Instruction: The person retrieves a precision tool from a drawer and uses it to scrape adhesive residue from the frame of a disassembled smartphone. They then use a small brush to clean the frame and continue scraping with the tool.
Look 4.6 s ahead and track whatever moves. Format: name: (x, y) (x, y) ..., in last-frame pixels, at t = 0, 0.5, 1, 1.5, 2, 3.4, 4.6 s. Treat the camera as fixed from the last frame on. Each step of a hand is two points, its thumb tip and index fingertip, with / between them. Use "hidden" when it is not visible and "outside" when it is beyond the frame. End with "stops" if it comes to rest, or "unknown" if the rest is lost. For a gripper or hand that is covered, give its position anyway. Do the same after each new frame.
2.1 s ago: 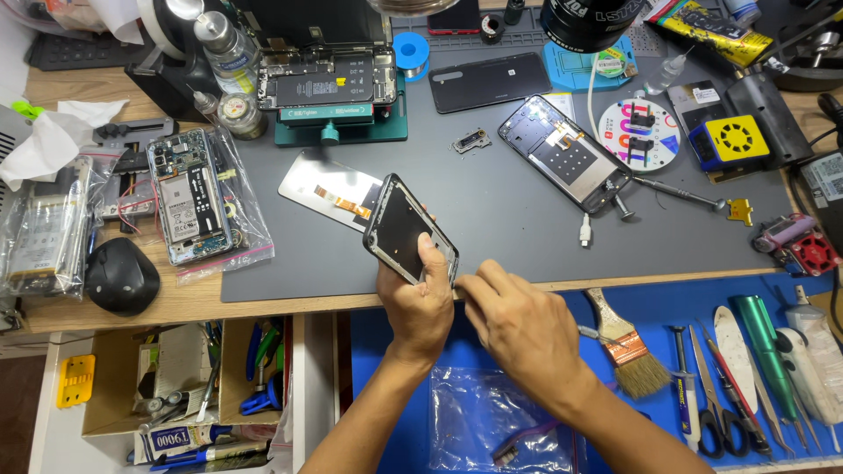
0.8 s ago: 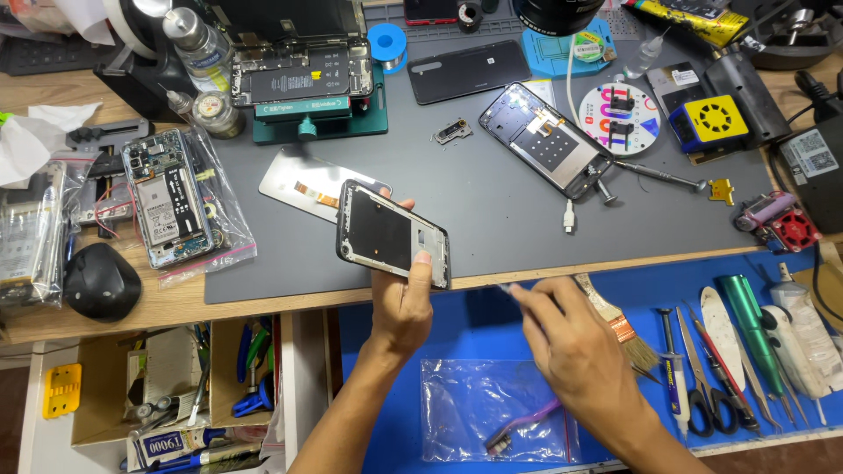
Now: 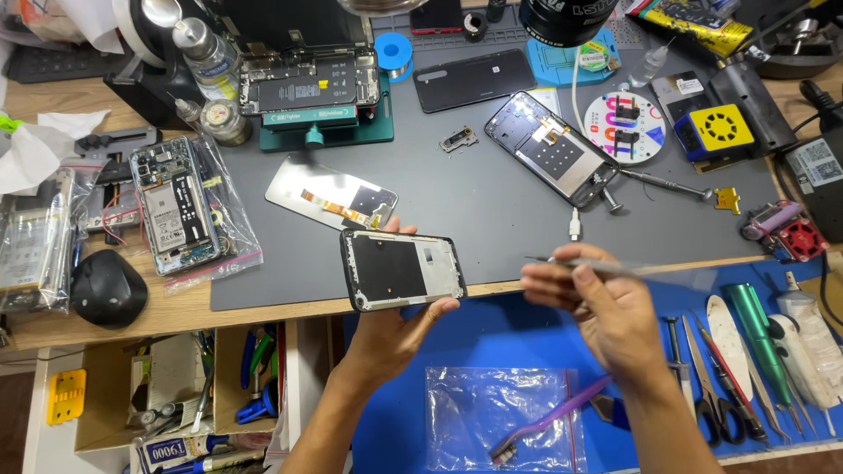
phone mid-frame with black and silver plate: (402, 270) (400, 283) (399, 284) (351, 268) (390, 277) (409, 292) (407, 291)
silver precision scraping tool: (619, 270) (545, 361) (504, 316) (514, 230) (520, 204) (564, 360) (542, 368)
left hand: (451, 301)/(397, 229) (454, 302)/(411, 242) (455, 305)/(410, 243) (412, 291)/(355, 225) (444, 302)/(407, 246) (464, 309)/(415, 246) (460, 309)/(412, 249)
right hand: (573, 271)/(553, 256) (497, 321)/(489, 301) (474, 298)/(466, 280) (476, 213)/(483, 207) (473, 164)/(477, 158) (518, 325)/(511, 303) (496, 319)/(488, 300)

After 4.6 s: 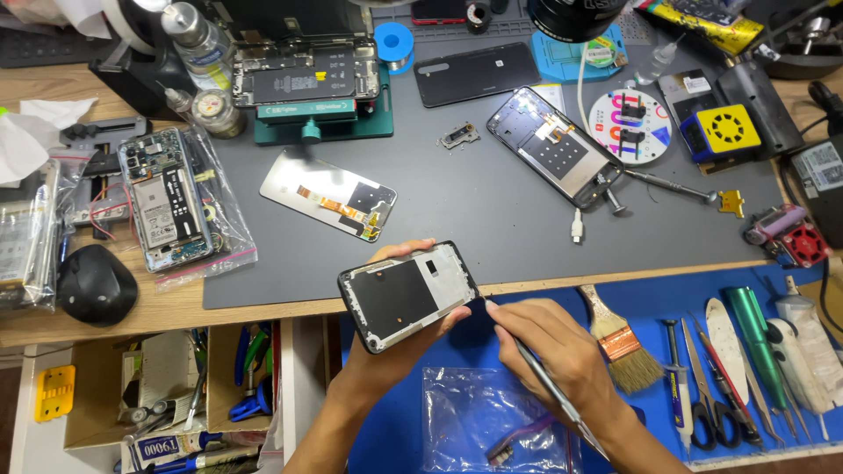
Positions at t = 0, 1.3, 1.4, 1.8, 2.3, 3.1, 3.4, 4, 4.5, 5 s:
phone mid-frame with black and silver plate: (407, 295) (406, 293) (406, 294) (406, 296) (405, 295) (392, 266) stops
silver precision scraping tool: (543, 375) (535, 290) (539, 282) (560, 296) (575, 302) (516, 246) (480, 226) (448, 211) (489, 210) (513, 212)
left hand: (461, 314)/(414, 252) (461, 313)/(414, 251) (462, 314)/(415, 251) (460, 314)/(413, 254) (463, 316)/(421, 253) (435, 302)/(381, 217) (435, 300)/(380, 214) (435, 299)/(396, 221) stops
right hand: (497, 324)/(489, 305) (473, 266)/(471, 263) (473, 262)/(475, 262) (486, 289)/(492, 290) (499, 283)/(499, 278) (447, 251)/(436, 240) (404, 239)/(393, 226) (373, 233)/(365, 224) (421, 239)/(412, 234) (443, 242)/(435, 237)

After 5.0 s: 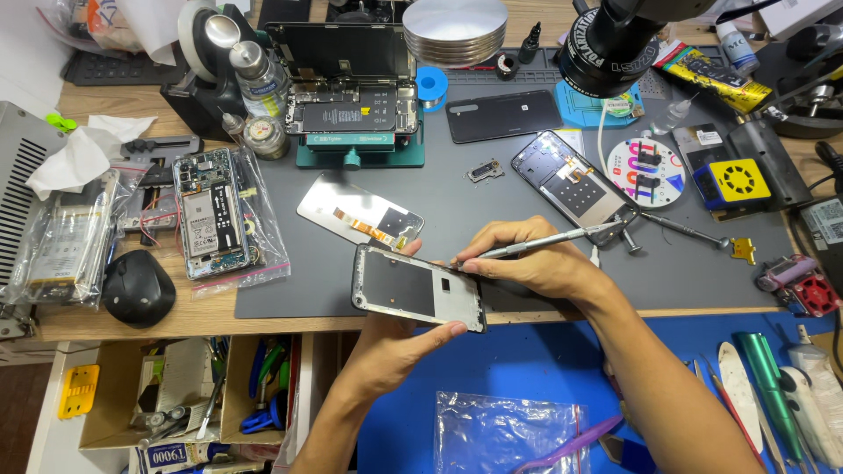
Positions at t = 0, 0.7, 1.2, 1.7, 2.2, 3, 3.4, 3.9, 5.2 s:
phone mid-frame with black and silver plate: (418, 288) (422, 291) (429, 310) (429, 317) (391, 289) (400, 292) (404, 293) (411, 293) (415, 292)
silver precision scraping tool: (536, 244) (565, 272) (564, 307) (515, 342) (528, 271) stops
left hand: (459, 326)/(419, 244) (464, 328)/(425, 246) (470, 358)/(434, 255) (466, 371)/(442, 270) (437, 316)/(385, 239) (450, 309)/(401, 232) (454, 324)/(402, 242) (458, 322)/(407, 243) (461, 323)/(415, 246)
right hand: (468, 268)/(459, 262) (501, 278)/(500, 283) (529, 274)/(505, 273) (493, 299)/(515, 313) (524, 270)/(550, 280) (601, 67)/(596, 57) (563, 125)/(560, 108) (565, 175)/(565, 151) (556, 101)/(559, 36)

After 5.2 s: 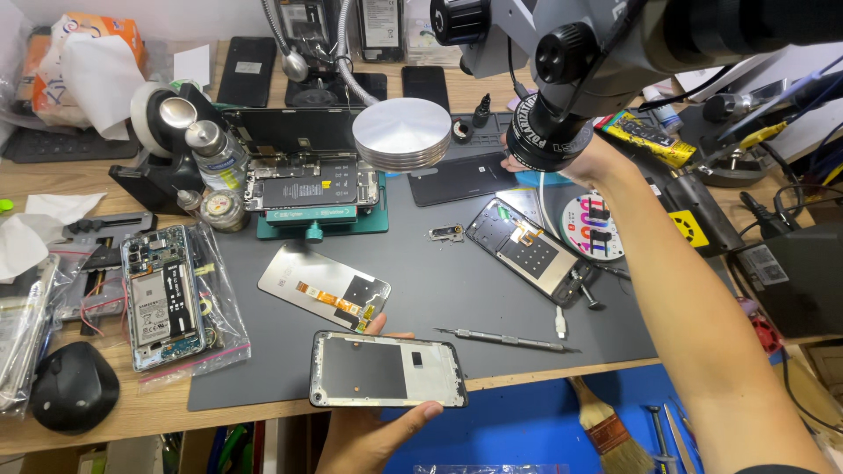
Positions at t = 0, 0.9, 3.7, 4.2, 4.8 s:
phone mid-frame with black and silver plate: (387, 371) (387, 373) hidden (411, 364) (394, 366)
right hand: (513, 168)/(510, 109) (511, 160)/(512, 110) (492, 339)/(500, 340) (489, 337)/(488, 324) (468, 325)/(467, 315)

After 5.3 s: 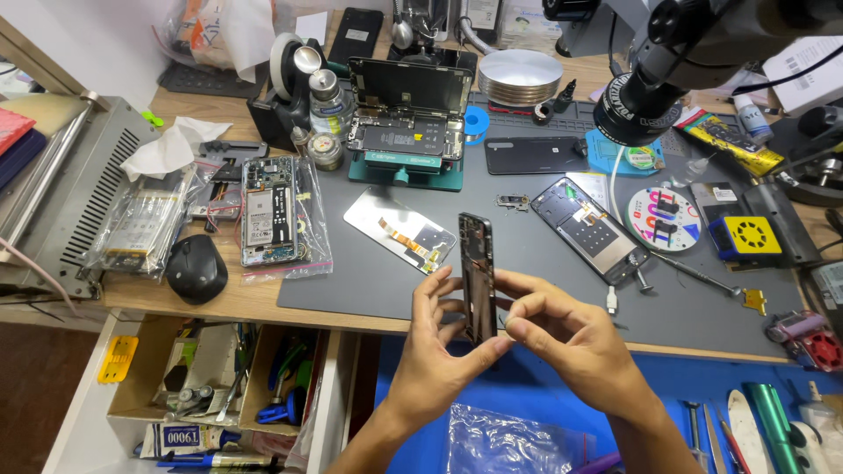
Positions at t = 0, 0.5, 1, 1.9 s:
phone mid-frame with black and silver plate: (478, 279) (455, 263) (465, 272) (450, 280)
black phone rear housing: (589, 230) (588, 230) (586, 232) (533, 274)
left hand: (506, 342)/(452, 268) (474, 318)/(434, 258) (463, 312)/(440, 270) (528, 313)/(517, 259)
right hand: (517, 324)/(513, 334) (629, 233)/(629, 235) (628, 242)/(626, 249) (574, 286)/(568, 287)

